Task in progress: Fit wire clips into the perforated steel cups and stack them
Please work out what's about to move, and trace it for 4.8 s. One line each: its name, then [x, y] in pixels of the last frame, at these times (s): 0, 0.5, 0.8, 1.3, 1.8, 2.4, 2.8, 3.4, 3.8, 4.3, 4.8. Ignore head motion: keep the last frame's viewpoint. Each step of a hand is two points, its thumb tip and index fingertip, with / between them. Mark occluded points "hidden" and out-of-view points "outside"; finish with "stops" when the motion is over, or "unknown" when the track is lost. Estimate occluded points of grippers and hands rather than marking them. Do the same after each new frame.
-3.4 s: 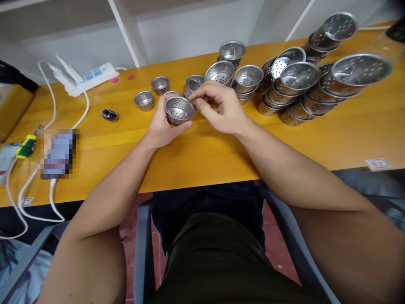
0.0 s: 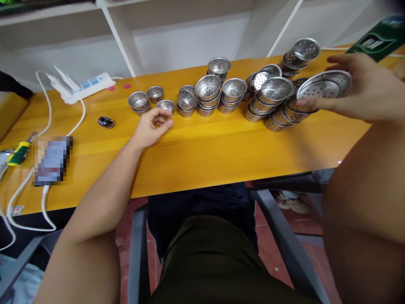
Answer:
perforated steel cup: [325, 88] [327, 83] [333, 76] [340, 77] [312, 90] [310, 84] [307, 76] [183, 123] [186, 121] [184, 118] [182, 119]
perforated steel cup: hidden hidden hidden hidden hidden hidden [280, 83] [209, 116] [178, 129] stops
perforated steel cup: hidden hidden hidden hidden hidden hidden [260, 87] [220, 114] [200, 126] [181, 139] [181, 139]
left hand: [175, 125]/[171, 117] [175, 127]/[171, 119] [174, 127]/[171, 119] [174, 127]/[171, 120] [176, 128]/[172, 121] [176, 128]/[171, 121] [179, 128]/[172, 109] [191, 143]/[185, 113] [191, 141]/[185, 108] [189, 141]/[184, 106] [188, 141]/[182, 103]
right hand: [288, 85]/[296, 71] [312, 93]/[309, 85] [317, 88]/[312, 80] [319, 90]/[322, 80] [304, 99]/[298, 89] unknown

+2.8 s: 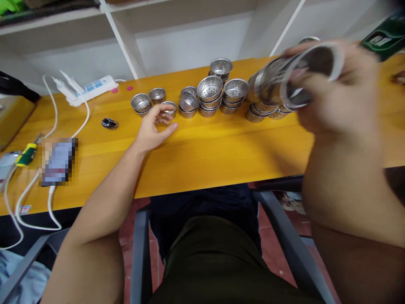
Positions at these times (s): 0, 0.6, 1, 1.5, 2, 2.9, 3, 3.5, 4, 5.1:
perforated steel cup: [310, 76] [185, 124] [187, 122] [186, 118] [184, 120] [171, 112] [163, 110] [146, 127] [129, 124] [130, 125]
perforated steel cup: [283, 83] [210, 116] [180, 130] [181, 130] [183, 130] [183, 130] [183, 130] [183, 130] [183, 130] [178, 125]
perforated steel cup: [263, 87] [226, 111] [205, 124] [182, 138] stops
thin curved wire clip: hidden hidden hidden hidden hidden [205, 100] [214, 101] [271, 131] [279, 136] [277, 135]
left hand: [181, 129]/[174, 110] [193, 143]/[187, 114] [193, 142]/[187, 108] [191, 142]/[186, 107] [190, 142]/[183, 103] [184, 130]/[167, 97] [176, 125]/[159, 96] [150, 138]/[147, 117] [139, 134]/[126, 122] [184, 139]/[181, 115]
right hand: [259, 90]/[257, 70] [181, 121]/[187, 121] [185, 119]/[189, 118] [187, 114]/[182, 110] [180, 111]/[182, 110] [201, 85]/[199, 83] [204, 90]/[208, 90] [265, 132]/[264, 135] [275, 132]/[275, 133] [186, 135]/[187, 137]

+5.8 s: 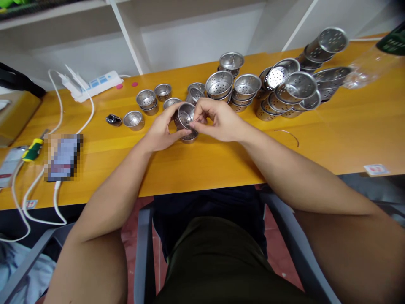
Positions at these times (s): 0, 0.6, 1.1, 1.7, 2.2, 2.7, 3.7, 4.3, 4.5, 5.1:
perforated steel cup: [185, 117] [122, 101] [129, 112] [134, 115] stops
perforated steel cup: [188, 136] [188, 136] [188, 136] [188, 131] [186, 128] [188, 122] [141, 102] [128, 109] stops
left hand: [191, 135]/[188, 104] [132, 112]/[117, 89] [136, 126]/[125, 109] [149, 116]/[125, 87] [194, 146]/[190, 115] [192, 139]/[193, 111] [153, 121]/[137, 86] [137, 118]/[129, 96] [156, 108]/[140, 92] [151, 109]/[153, 102]
right hand: [185, 128]/[197, 122] [217, 133]/[217, 134] [227, 134]/[236, 133] [197, 142]/[190, 138] [192, 141]/[192, 137] [187, 132]/[196, 128] [208, 136]/[218, 132] unknown

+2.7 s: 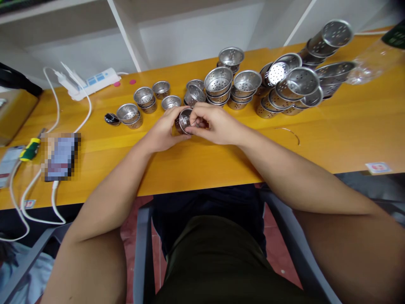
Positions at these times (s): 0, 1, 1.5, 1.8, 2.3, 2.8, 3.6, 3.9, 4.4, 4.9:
perforated steel cup: [144, 96] [144, 96] [144, 96] [144, 96] [147, 97] [146, 92] [190, 118] [191, 117] [191, 118] [176, 114]
perforated steel cup: [185, 121] [138, 99] [125, 107] [127, 104] stops
left hand: [191, 137]/[192, 109] [151, 119]/[134, 83] [135, 117]/[126, 94] [153, 107]/[138, 90] [149, 108]/[152, 100] [147, 101]/[147, 99] [198, 138]/[190, 96] [199, 136]/[191, 96] [198, 137]/[192, 98] [187, 129]/[174, 94]
right hand: [185, 131]/[195, 127] [207, 135]/[217, 130] unknown

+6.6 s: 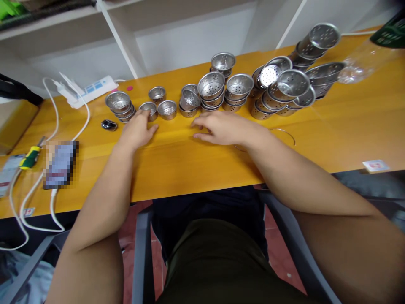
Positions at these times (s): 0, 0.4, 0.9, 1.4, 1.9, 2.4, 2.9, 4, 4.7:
perforated steel cup: [148, 111] [153, 119] [177, 125] [183, 125] [184, 127] [174, 122] [107, 92] hidden [116, 94]
left hand: [155, 126]/[154, 115] [154, 131]/[152, 126] [176, 139]/[175, 133] [191, 139]/[186, 109] [197, 142]/[187, 112] [185, 135]/[171, 105] [116, 107]/[92, 83] unknown
right hand: [194, 135]/[192, 130] [193, 135]/[191, 131] [181, 136]/[175, 127] [183, 118]/[173, 115] [181, 119]/[179, 119] [190, 104]/[186, 103] [204, 133]/[204, 134] [197, 136]/[195, 135] [207, 134]/[213, 138]

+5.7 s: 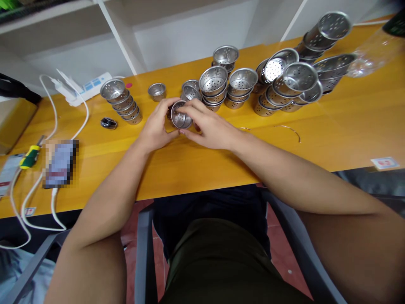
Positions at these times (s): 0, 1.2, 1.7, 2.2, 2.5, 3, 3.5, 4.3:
perforated steel cup: [182, 115] [181, 130] [178, 121] [93, 79] [107, 83] stops
perforated steel cup: [191, 94] [191, 94] [191, 94] [191, 94] [191, 94] [191, 94] [189, 96] [178, 117]
left hand: [187, 130]/[181, 101] [192, 148]/[188, 116] [189, 142]/[183, 115] [112, 98]/[70, 74] [118, 96]/[92, 76] [122, 96]/[93, 75] [109, 97]/[65, 65] [186, 132]/[177, 107]
right hand: [181, 131]/[170, 117] [183, 123]/[172, 122] [188, 106]/[181, 102] [199, 128]/[197, 126] [195, 134]/[194, 133] [194, 135]/[192, 133] [187, 127]/[180, 113] [184, 130]/[173, 125]

